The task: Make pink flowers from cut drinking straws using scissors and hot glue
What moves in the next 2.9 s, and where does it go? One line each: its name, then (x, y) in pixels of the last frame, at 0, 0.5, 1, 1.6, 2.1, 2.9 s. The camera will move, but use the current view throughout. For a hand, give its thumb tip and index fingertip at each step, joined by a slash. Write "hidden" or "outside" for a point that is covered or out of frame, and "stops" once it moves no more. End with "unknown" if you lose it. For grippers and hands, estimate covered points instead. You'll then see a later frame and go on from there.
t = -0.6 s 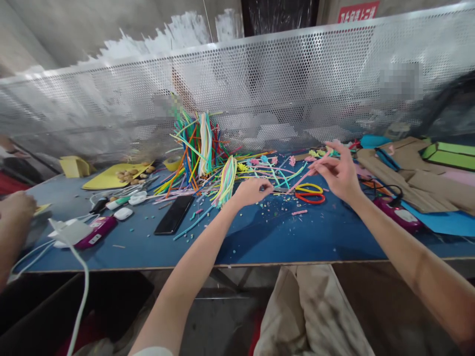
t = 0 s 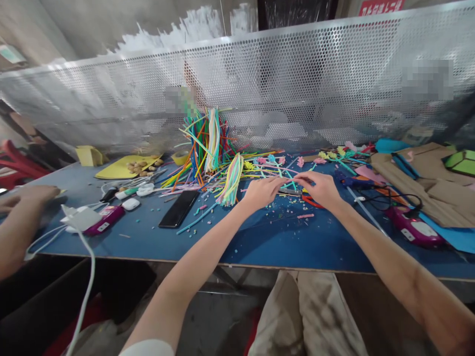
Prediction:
pink drinking straw: (289, 181) (285, 183) (290, 182) (277, 182) (260, 173) (281, 174)
scissors with red and yellow handles: (309, 199) (309, 199) (309, 199) (311, 198) (318, 181) (301, 200)
left hand: (282, 186)/(288, 182) (281, 188)/(286, 188) (282, 188)/(284, 188) (282, 185)/(284, 183) (267, 170)/(269, 170) (276, 178)/(278, 178)
right hand: (297, 181)/(294, 180) (290, 186)/(285, 187) (295, 183)/(295, 184) (316, 200)/(314, 195) (308, 180)/(317, 184) (285, 199)/(299, 196)

